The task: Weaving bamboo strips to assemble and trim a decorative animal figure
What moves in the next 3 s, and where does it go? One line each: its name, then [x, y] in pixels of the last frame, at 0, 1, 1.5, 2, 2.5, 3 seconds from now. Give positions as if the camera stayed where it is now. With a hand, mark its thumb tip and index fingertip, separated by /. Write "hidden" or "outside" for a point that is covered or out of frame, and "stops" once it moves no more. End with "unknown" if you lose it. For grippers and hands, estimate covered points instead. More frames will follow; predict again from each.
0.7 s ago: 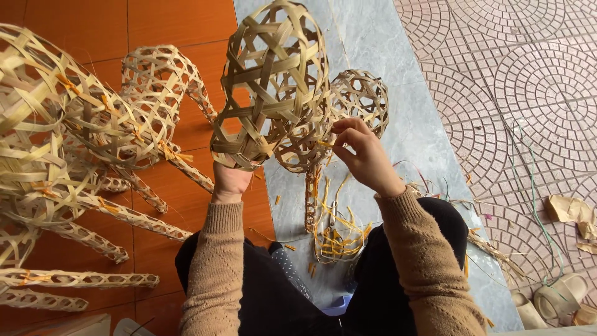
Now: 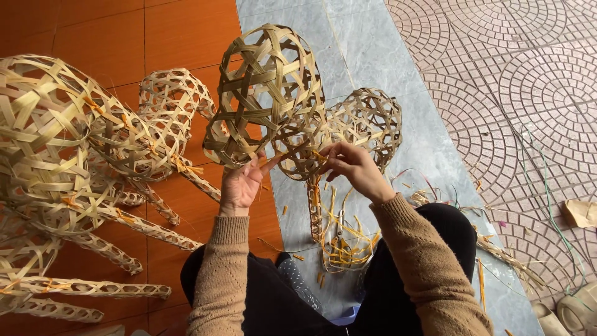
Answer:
short yellow tying strip: [319, 155] [319, 156] [314, 158] [308, 160] [303, 168] hidden
left hand: [249, 170]/[245, 146] [303, 174]/[301, 176] [321, 170]/[319, 157] [307, 165]/[308, 161] [309, 166]/[309, 169] [308, 162]/[309, 160]
right hand: [329, 162]/[327, 163] [337, 156]/[339, 158] [305, 185]/[305, 184] [317, 161]/[307, 149] [313, 170]/[313, 171] [322, 164]/[310, 156]

